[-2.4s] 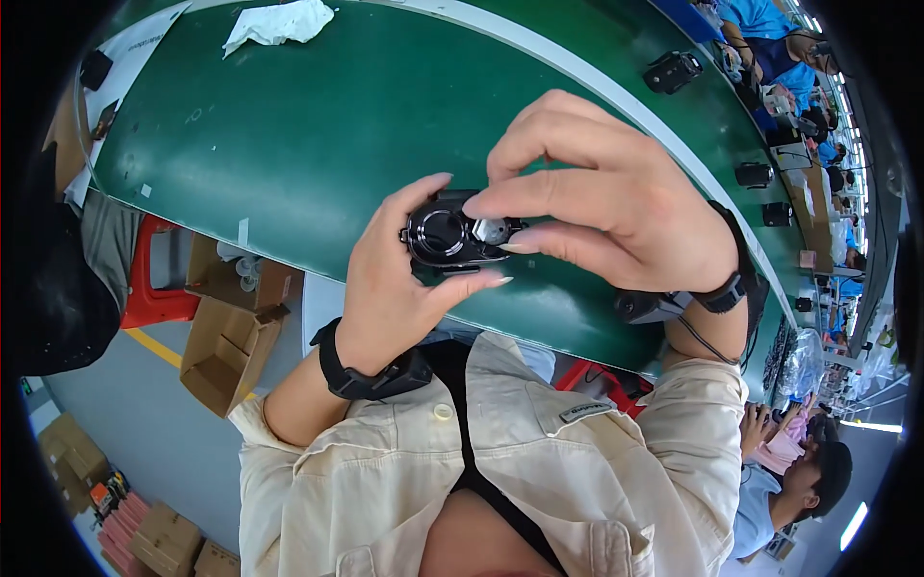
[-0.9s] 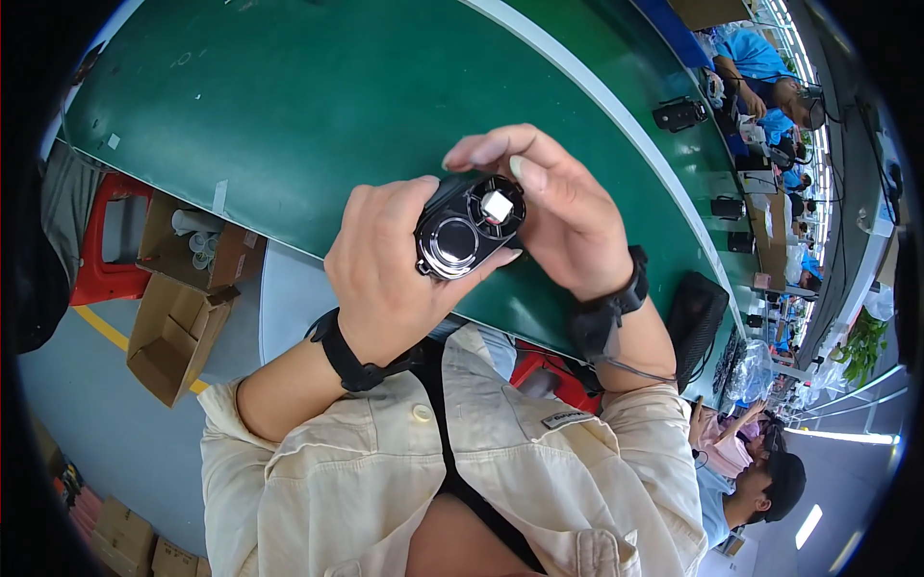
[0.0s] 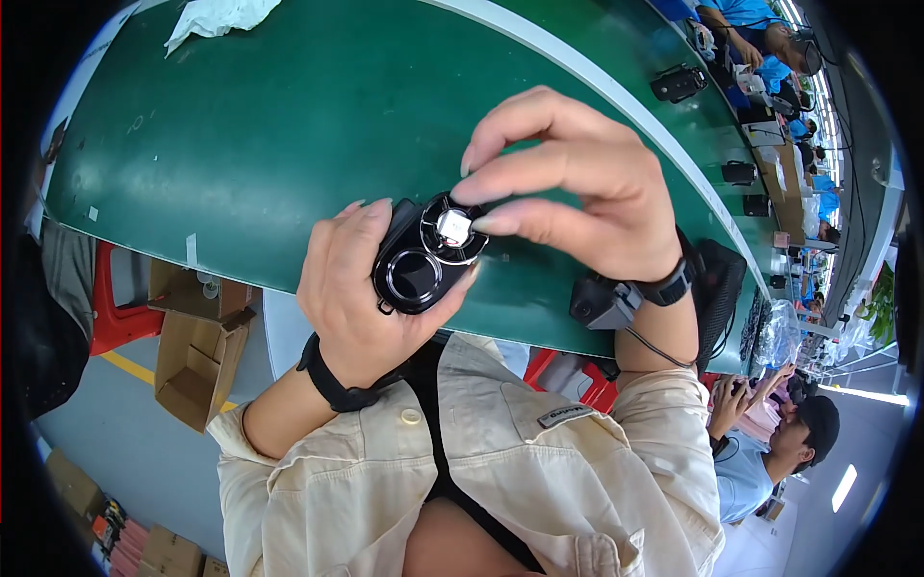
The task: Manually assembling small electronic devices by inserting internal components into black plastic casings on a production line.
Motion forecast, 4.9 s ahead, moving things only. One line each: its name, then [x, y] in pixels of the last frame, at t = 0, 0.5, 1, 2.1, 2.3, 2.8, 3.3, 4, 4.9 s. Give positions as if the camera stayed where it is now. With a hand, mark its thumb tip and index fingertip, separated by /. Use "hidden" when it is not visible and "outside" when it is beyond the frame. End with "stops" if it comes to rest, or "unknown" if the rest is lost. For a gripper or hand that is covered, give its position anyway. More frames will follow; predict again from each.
black plastic device: [427, 255] [424, 262] [452, 271] [423, 276] [406, 264] [407, 285] [433, 296] [414, 303] [411, 259]
small silver square button: [455, 226] [458, 221] [472, 227] [461, 239] [459, 241] [468, 265] [477, 295] [438, 299] hidden
left hand: [459, 264]/[389, 201] [459, 268]/[392, 193] [476, 267]/[408, 191] [457, 274]/[405, 210] [454, 262]/[396, 208] [477, 289]/[405, 233] [496, 293]/[438, 223] [476, 300]/[403, 232] [471, 283]/[406, 190]
right hand: [499, 228]/[477, 196] [508, 241]/[484, 193] [554, 260]/[511, 207] [462, 233]/[394, 209] [460, 213]/[386, 185] [472, 280]/[392, 191] [500, 306]/[399, 231] [520, 277]/[397, 237] [455, 252]/[398, 218]

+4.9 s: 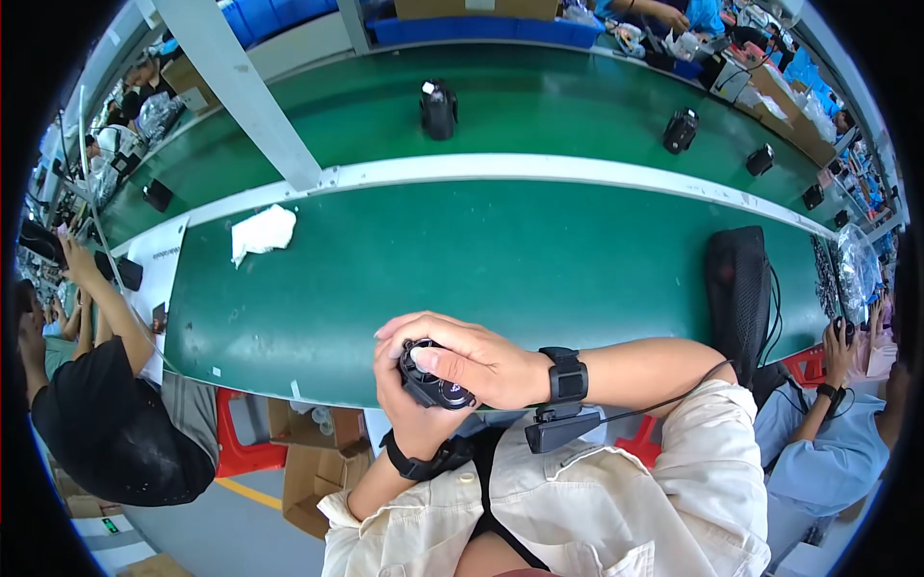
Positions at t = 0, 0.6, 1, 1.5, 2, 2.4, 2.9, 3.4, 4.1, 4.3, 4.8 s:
black plastic device: [436, 375] [557, 114] [639, 126] stops
black plastic device: [437, 111] [437, 111] [460, 108] [431, 330] [444, 358] [449, 356] [454, 352] [452, 358] [438, 371] [433, 373] [423, 378]
small silver square button: [427, 88] [427, 88] [425, 149] [427, 312] [429, 351] [413, 343] [401, 338] [401, 339] [411, 345] stops
left hand: [480, 379]/[398, 336] [499, 361]/[406, 311] [500, 349]/[409, 299] [481, 369]/[369, 291] [487, 370]/[394, 312] [485, 360]/[397, 312] [475, 354]/[396, 317] [475, 353]/[395, 325] [462, 361]/[384, 344] [456, 363]/[382, 343] [457, 360]/[380, 351]
right hand: [420, 365]/[388, 355] [566, 83]/[562, 78] [470, 96]/[476, 67] [476, 339]/[397, 301] [469, 362]/[446, 332] [458, 349]/[457, 332] [453, 323]/[457, 321] [435, 323]/[415, 326] [417, 321]/[385, 330] [415, 331]/[384, 330] [409, 323]/[380, 347]

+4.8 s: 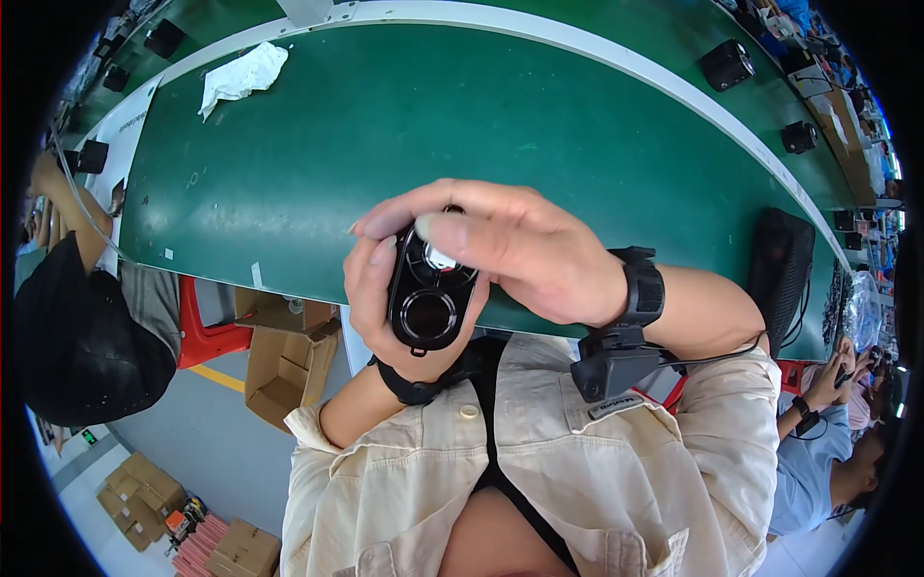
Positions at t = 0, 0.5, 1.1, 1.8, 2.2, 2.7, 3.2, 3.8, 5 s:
black plastic device: [432, 283] [443, 263] [630, 11] [676, 20] stops
black plastic device: [165, 39] [165, 39] [165, 39] [177, 31] [162, 30] [346, 187] [435, 231] [419, 235] [403, 239]
small silver square button: hidden hidden hidden hidden [152, 27] [349, 191] [439, 235] [449, 239] [437, 223]
left hand: [483, 266]/[384, 242] [494, 269]/[391, 234] [195, 102]/[176, 104] [198, 22]/[164, 47] [181, 33]/[155, 40] [400, 200]/[285, 161] [489, 248]/[396, 165] [481, 235]/[372, 199] [459, 232]/[352, 217]
right hand: [445, 210]/[385, 237] [446, 212]/[406, 208] outside [479, 34]/[460, 12] [463, 74]/[441, 53] [352, 284]/[342, 77] [514, 295]/[468, 177] [454, 258]/[466, 234] [446, 223]/[450, 206]

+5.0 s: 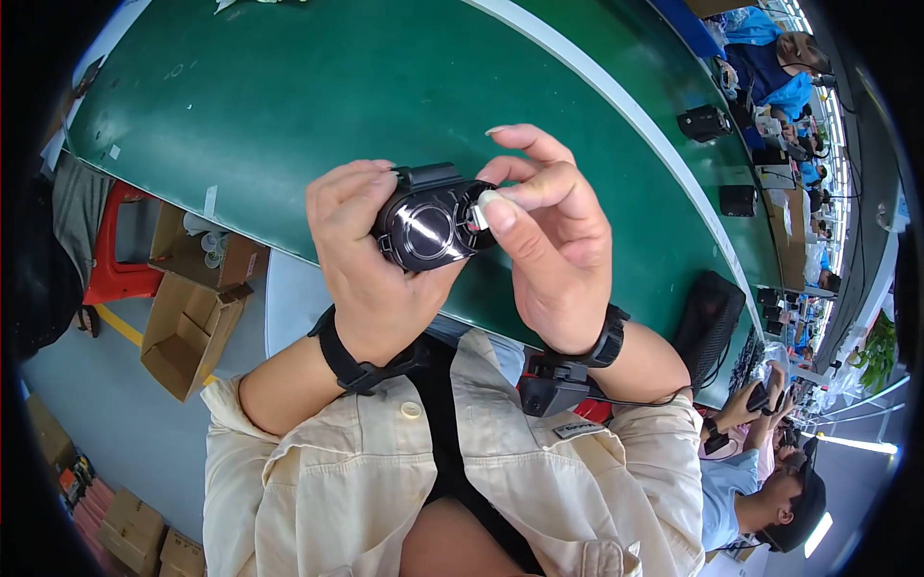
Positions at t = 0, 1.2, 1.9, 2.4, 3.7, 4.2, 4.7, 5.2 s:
black plastic device: [435, 221] [380, 201] [377, 223] [352, 234] [393, 232] [380, 237] [367, 233] [364, 242]
small silver square button: [479, 216] hidden [407, 215] [377, 230] [423, 213] [415, 224] [392, 224] [393, 225]
left hand: [462, 228]/[387, 177] [433, 226]/[330, 163] [423, 247]/[361, 149] [402, 248]/[319, 167] [419, 248]/[382, 161] [422, 249]/[365, 163] [414, 249]/[352, 165] [415, 261]/[345, 171]
right hand: [489, 219]/[501, 204] [393, 188]/[378, 136] [415, 207]/[361, 149] [428, 177]/[340, 153] [452, 241]/[448, 195] [418, 193]/[381, 148] [382, 222]/[350, 157] [397, 236]/[346, 167]

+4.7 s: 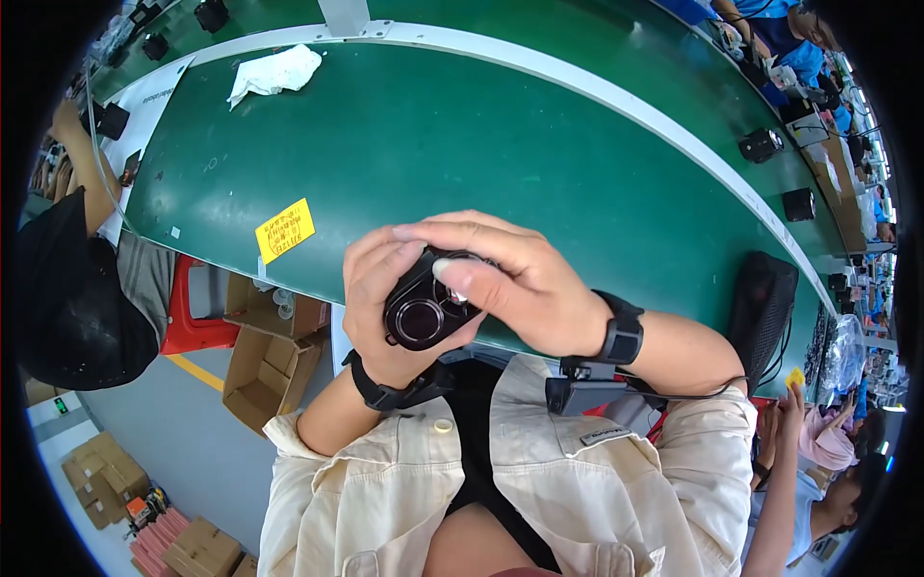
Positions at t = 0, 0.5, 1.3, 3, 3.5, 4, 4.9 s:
black plastic device: [436, 299] [435, 307] [431, 299] [681, 70] stops
black plastic device: [211, 14] [211, 14] [211, 14] [211, 14] outside [238, 153] [468, 247]
small silver square button: hidden hidden hidden [176, 18] [174, 53] [182, 136] [484, 208]
right hand: [448, 294]/[409, 234] [463, 307]/[406, 247] [446, 296]/[397, 245] [245, 55]/[228, 16] [239, 5]/outside [291, 186]/[189, 106] [497, 243]/[513, 217]

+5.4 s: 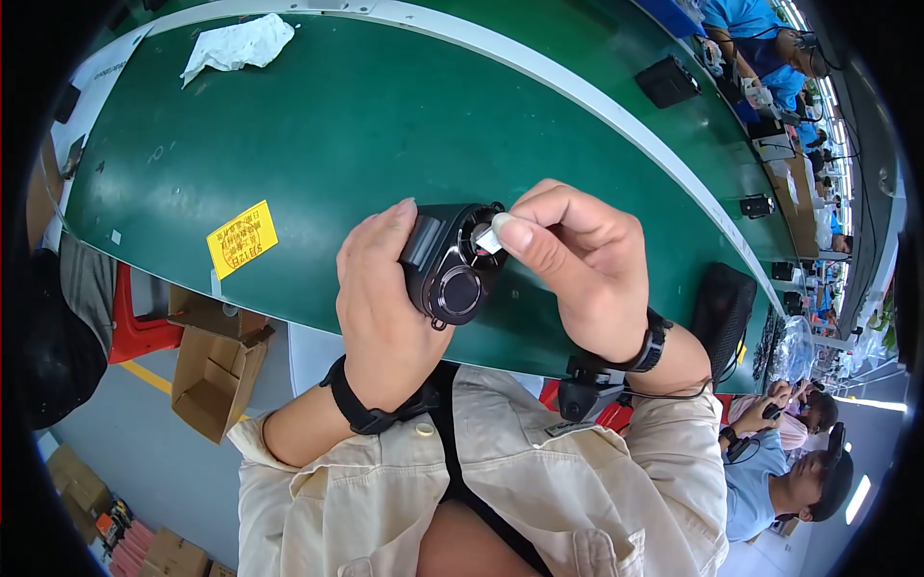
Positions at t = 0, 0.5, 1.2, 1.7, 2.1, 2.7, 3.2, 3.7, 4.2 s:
black plastic device: [453, 263] [449, 263] [460, 254] [474, 244] [483, 260] [433, 252] [451, 253] [455, 260] [438, 263]
small silver square button: [491, 239] [476, 230] [466, 227] [493, 236] [498, 248] [457, 226] [493, 230] [477, 234] [464, 238]
left hand: [459, 269]/[407, 202] [469, 272]/[413, 205] [469, 274]/[427, 200] [474, 262]/[433, 197] [480, 269]/[435, 206] [455, 270]/[387, 208] [458, 270]/[393, 207] [460, 273]/[397, 199] [463, 279]/[399, 195]
right hand: [502, 235]/[499, 239] [503, 239]/[502, 211] [533, 236]/[522, 204] [517, 233]/[523, 204] [519, 258]/[519, 222] [496, 218]/[480, 198] [467, 219]/[429, 190] [461, 241]/[415, 214] [471, 205]/[414, 166]

